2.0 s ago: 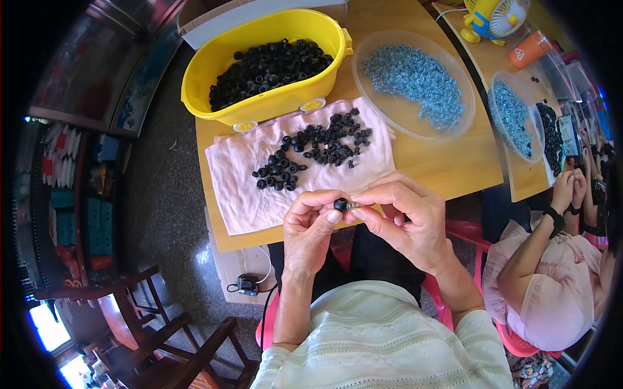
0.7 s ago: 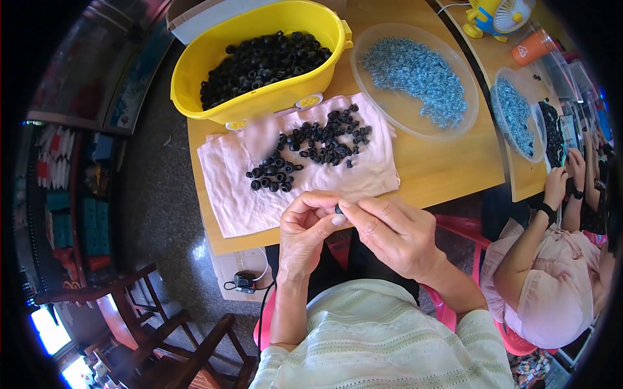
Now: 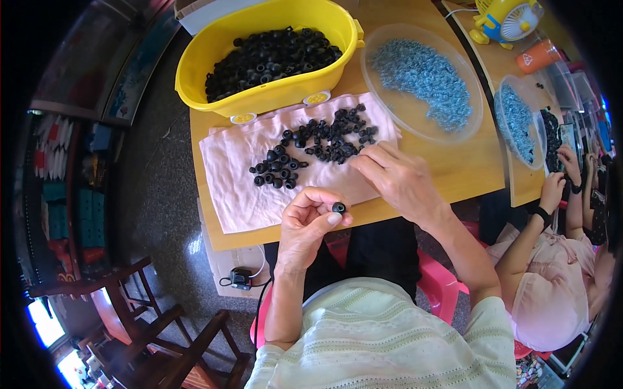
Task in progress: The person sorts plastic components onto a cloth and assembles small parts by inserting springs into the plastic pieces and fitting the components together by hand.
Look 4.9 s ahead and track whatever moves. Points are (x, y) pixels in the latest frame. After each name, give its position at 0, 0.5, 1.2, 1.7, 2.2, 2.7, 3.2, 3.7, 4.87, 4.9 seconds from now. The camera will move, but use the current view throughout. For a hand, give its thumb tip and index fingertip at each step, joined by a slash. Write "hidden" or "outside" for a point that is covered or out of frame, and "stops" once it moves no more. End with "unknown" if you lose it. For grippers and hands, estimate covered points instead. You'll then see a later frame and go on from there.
black plastic housing: (339, 208) (338, 202) (353, 227) (352, 224) (364, 225) (377, 210) outside hidden hidden hidden
small black plastic insert: (358, 177) (359, 186) (361, 234) (357, 230) hidden hidden hidden hidden hidden hidden
left hand: (339, 216)/(332, 201) (336, 208)/(330, 196) (352, 239)/(344, 218) (349, 236)/(343, 218) (358, 231)/(356, 221) (375, 217)/(372, 204) outside (295, 147)/(293, 138) (359, 200)/(354, 184) (359, 200)/(353, 184)
right hand: (370, 174)/(365, 165) (364, 187)/(364, 178) (371, 233)/(370, 222) (368, 231)/(364, 219) (373, 226)/(370, 214) (383, 216)/(383, 202) (380, 197)/(381, 161) (384, 197)/(378, 181) (405, 108)/(404, 103) (408, 108)/(406, 103)

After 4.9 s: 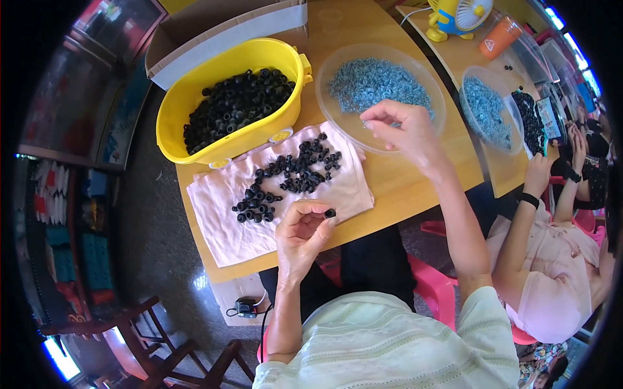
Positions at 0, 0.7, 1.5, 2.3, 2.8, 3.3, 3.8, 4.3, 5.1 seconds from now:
black plastic housing: (330, 213) (333, 214) (332, 215) (332, 215) (332, 215) (333, 212) (334, 249) (344, 252) (314, 245)
small metal spring: hidden hidden hidden hidden hidden (376, 132) (361, 239) (351, 251) hidden
left hand: (333, 223)/(326, 209) (335, 223)/(328, 209) (334, 224)/(327, 210) (335, 225)/(328, 211) (335, 224)/(328, 211) (334, 220)/(328, 208) (331, 259)/(324, 240) (342, 261)/(334, 244) (318, 254)/(311, 238)
right hand: (368, 127)/(366, 122) (378, 125)/(378, 120) (386, 124)/(385, 118) (379, 110)/(380, 110) (368, 118)/(370, 114) (377, 133)/(377, 128) (367, 244)/(360, 231) (360, 257)/(360, 244) (336, 256)/(315, 245)

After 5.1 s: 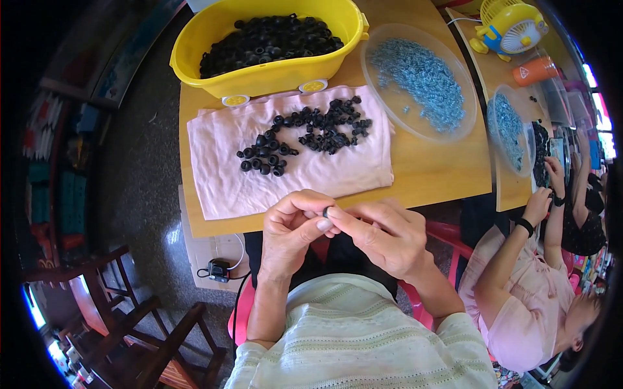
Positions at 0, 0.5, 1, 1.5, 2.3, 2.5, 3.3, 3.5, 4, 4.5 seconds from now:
black plastic housing: (327, 212) (323, 204) (325, 201) (332, 208) (339, 222) (339, 217) (370, 207) (367, 135) hidden hidden
small black plastic insert: hidden hidden (317, 142) (351, 201) (349, 221) (347, 217) hidden hidden hidden hidden
left hand: (329, 223)/(325, 204) (320, 212)/(316, 197) (322, 209)/(318, 195) (329, 217)/(324, 200) (336, 234)/(333, 215) (332, 230)/(333, 215) (362, 213)/(361, 200) (364, 136)/(355, 120) outside (286, 155)/(277, 146)
right hand: (348, 229)/(335, 211) (312, 145)/(314, 141) (318, 149)/(320, 146) (359, 210)/(352, 196) (354, 227)/(349, 211) (354, 226)/(351, 207) (373, 214)/(375, 202) (376, 193)/(392, 143) (361, 200)/(366, 157) (347, 217)/(344, 190)

